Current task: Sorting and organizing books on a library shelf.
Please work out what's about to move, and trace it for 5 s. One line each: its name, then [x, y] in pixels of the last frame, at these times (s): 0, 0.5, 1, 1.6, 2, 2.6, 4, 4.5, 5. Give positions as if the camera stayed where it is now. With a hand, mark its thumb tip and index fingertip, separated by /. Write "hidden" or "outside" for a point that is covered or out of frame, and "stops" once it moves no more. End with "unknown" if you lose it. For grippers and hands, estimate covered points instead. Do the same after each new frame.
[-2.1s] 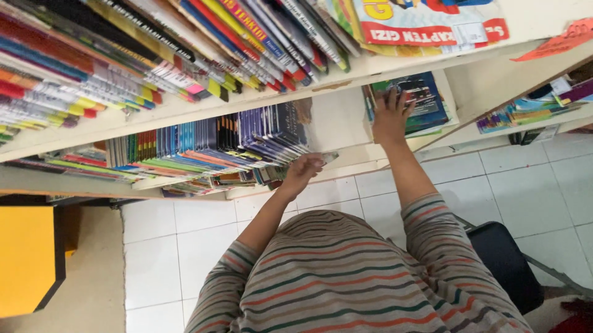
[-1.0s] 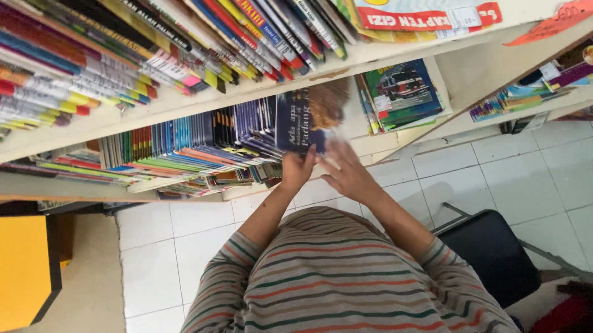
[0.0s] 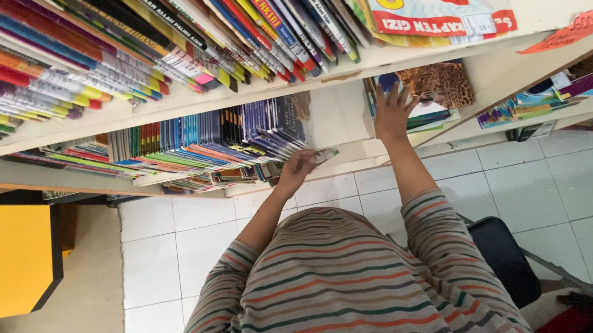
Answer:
leopard cover book: [296, 117] [295, 117] [322, 126] [417, 97] [425, 92] [419, 89] hidden hidden hidden
dark blue Badai book: hidden hidden hidden [296, 123] [296, 123] [292, 115] [424, 90] stops
left hand: [314, 160]/[313, 152] [305, 159]/[299, 155] [326, 161]/[322, 165] [349, 159]/[346, 140] [311, 162]/[312, 151] [299, 160]/[292, 150] [328, 156]/[328, 144] [296, 158]/[293, 151] [308, 157]/[293, 137]
right hand: [378, 102]/[379, 84] [282, 138]/[273, 118] [320, 187]/[318, 173] [376, 127]/[378, 106] [376, 102]/[381, 84] [284, 143]/[273, 121] [378, 97]/[376, 83] [285, 145]/[279, 116] [292, 159]/[288, 147]

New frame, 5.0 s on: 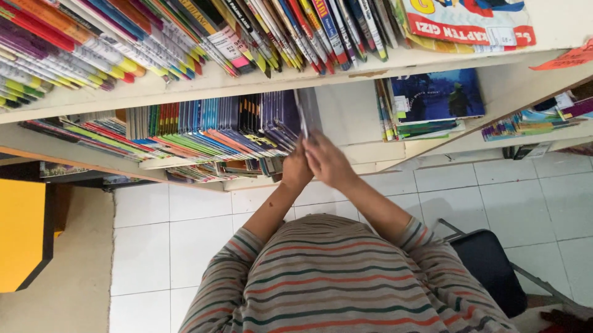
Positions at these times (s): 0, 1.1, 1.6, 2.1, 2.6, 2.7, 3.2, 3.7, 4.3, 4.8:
dark blue Badai book: [308, 116] [436, 96] [442, 90] [442, 90] [442, 90] [442, 90] hidden hidden hidden hidden
purple hippo book: hidden [298, 118] [299, 115] [307, 115] [369, 117] [382, 112] [440, 95] [446, 85] stops
purple hippo book: hidden hidden hidden hidden [295, 115] [295, 115] [295, 115] [293, 114] [297, 113] [326, 116]
left hand: [316, 151]/[304, 130] [337, 156]/[337, 143] [304, 155]/[300, 144] [318, 152]/[302, 136] [347, 130]/[344, 150] [343, 130]/[348, 137] [344, 155]/[343, 142] [303, 155]/[301, 145] [304, 152]/[295, 142] [312, 141]/[314, 145]
right hand: [303, 151]/[300, 138] [386, 112]/[388, 92] [319, 121]/[318, 93] [311, 135]/[303, 119] [356, 167]/[349, 157] [364, 160]/[359, 149] [391, 109]/[394, 90] [358, 117]/[365, 86] [305, 145]/[300, 116] [345, 172]/[335, 156]

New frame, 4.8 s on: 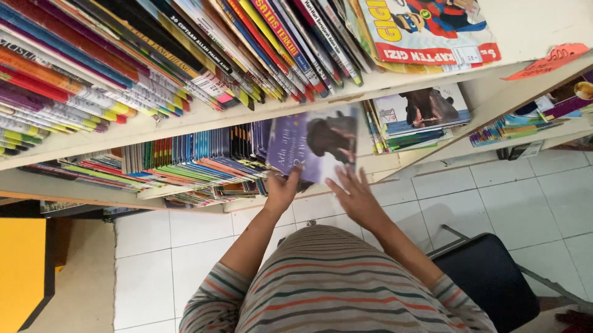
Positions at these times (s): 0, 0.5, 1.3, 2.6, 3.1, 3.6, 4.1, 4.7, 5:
purple hippo book: [313, 145] [388, 134] [419, 115] [419, 115] hidden hidden hidden hidden hidden
purple hippo book: hidden [282, 144] [276, 145] [353, 148] [409, 124] [398, 133] stops
purple hippo book: hidden hidden hidden [274, 146] [274, 146] [275, 143] [270, 143] [347, 140] [397, 123]
left hand: [302, 167]/[305, 170] [344, 159]/[346, 149] [295, 175]/[294, 169] [328, 156]/[337, 157] [321, 179]/[321, 164] [284, 179]/[279, 168] [286, 176]/[276, 172] [320, 148]/[324, 149] [346, 168]/[339, 148]
right hand: [337, 194]/[326, 180] [386, 173]/[372, 163] [319, 140]/[321, 110] [346, 187]/[337, 173] [373, 117]/[373, 103] [341, 139]/[352, 111] [277, 168]/[266, 150] [343, 184]/[333, 172] [368, 142]/[366, 123]

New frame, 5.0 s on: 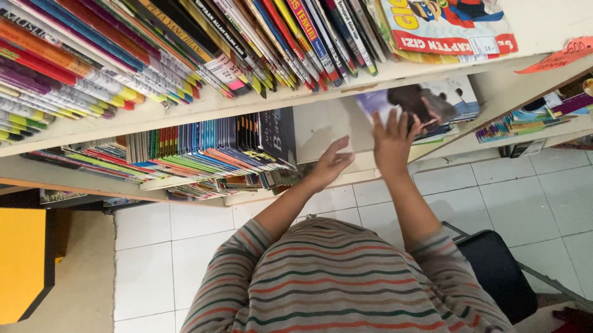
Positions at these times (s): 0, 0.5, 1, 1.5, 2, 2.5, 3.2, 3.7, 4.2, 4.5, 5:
purple hippo book: [408, 109] [429, 100] [426, 100] [426, 100] [426, 100] hidden hidden hidden hidden hidden hidden
dark blue Badai book: [278, 135] [279, 131] [275, 130] [289, 132] [337, 133] [421, 109] [429, 99] [429, 99] [429, 99] [429, 99] hidden
Statues in Babylon book: hidden hidden hidden [266, 139] [266, 139] [266, 139] [264, 139] [259, 138] [343, 137] [402, 125] [433, 103]
left hand: [353, 156]/[345, 137] [291, 162]/[290, 156] [280, 167]/[271, 160] [302, 172]/[285, 151] [315, 145]/[319, 156] [355, 172]/[355, 152] [280, 172]/[277, 164] [289, 168]/[274, 157] [320, 155]/[327, 149] [364, 156]/[366, 135] [303, 168]/[300, 152]
right hand: [375, 131]/[374, 111] [383, 98]/[393, 83] [276, 151]/[265, 128] [299, 160]/[286, 147] [339, 186]/[325, 181] [378, 128]/[376, 113] [301, 144]/[295, 121] [286, 153]/[269, 140] [337, 184]/[330, 175] [369, 152]/[368, 136] [383, 105]/[391, 88]

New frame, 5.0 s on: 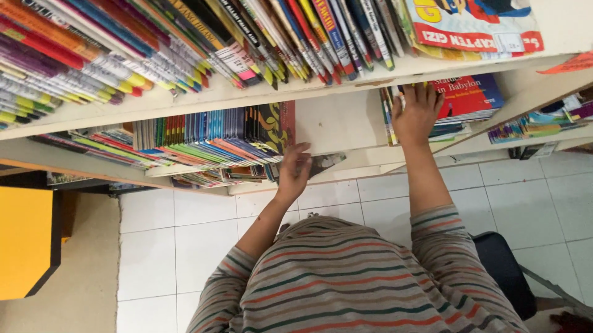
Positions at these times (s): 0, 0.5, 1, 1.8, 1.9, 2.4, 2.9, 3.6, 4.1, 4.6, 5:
Statues in Babylon book: [277, 128] [277, 128] [277, 122] [396, 122] [412, 118] [449, 97] [447, 98] [447, 98] [447, 98] hidden hidden
Statues in Babylon book: hidden hidden hidden [273, 127] [273, 127] [273, 127] [271, 126] [330, 129] [440, 109] [448, 96] [448, 96]
left hand: [310, 160]/[308, 144] [280, 158]/[279, 152] [295, 159]/[281, 150] [346, 122]/[354, 123] [356, 122]/[358, 111] [308, 144]/[304, 131] [274, 156]/[271, 151] [313, 141]/[315, 136] [358, 146]/[357, 130] [283, 155]/[282, 149] [275, 161]/[267, 153]
right hand: [395, 99]/[404, 82] [304, 126]/[300, 105] [286, 145]/[270, 126] [360, 159]/[354, 147] [367, 143]/[362, 131] [393, 97]/[394, 83] [276, 137]/[247, 117] [328, 176]/[317, 159] [392, 113]/[392, 93] [364, 108]/[376, 80] [267, 145]/[245, 127]

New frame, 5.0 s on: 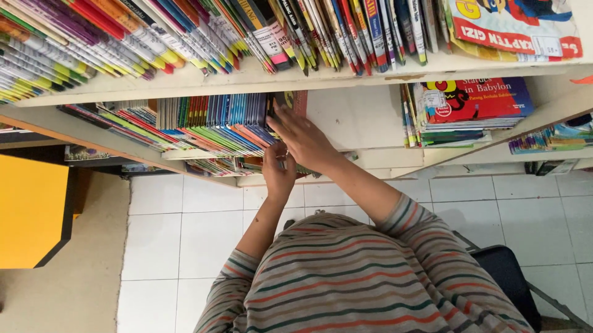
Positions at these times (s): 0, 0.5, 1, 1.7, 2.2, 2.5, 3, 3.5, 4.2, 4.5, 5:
Statues in Babylon book: [290, 113] [331, 121] [453, 118] [480, 102] [480, 102] [480, 102] [480, 102] hidden hidden hidden hidden
Statues in Babylon book: hidden [283, 117] [283, 117] [288, 118] [285, 115] [313, 123] [440, 119] [478, 103] [486, 102] stops
purple and green Kembang book: hidden hidden hidden hidden hidden hidden [278, 121] [278, 121] [279, 116] [289, 124] [394, 124]
left hand: [289, 153]/[283, 145] [315, 144]/[319, 145] [386, 140]/[386, 124] [295, 153]/[295, 145] [292, 154]/[283, 143] [307, 150]/[309, 152] [373, 129]/[388, 126] [319, 155]/[317, 142] [287, 157]/[276, 150] [292, 150]/[286, 149] [352, 125]/[354, 129]
right hand: [285, 137]/[265, 116] [333, 171]/[321, 155] [400, 137]/[401, 113] [358, 125]/[358, 93] [295, 138]/[277, 123] [325, 175]/[311, 164] [394, 143]/[392, 130] [423, 98]/[427, 85] [285, 135]/[260, 117] [304, 178]/[288, 167] [358, 176]/[366, 151]

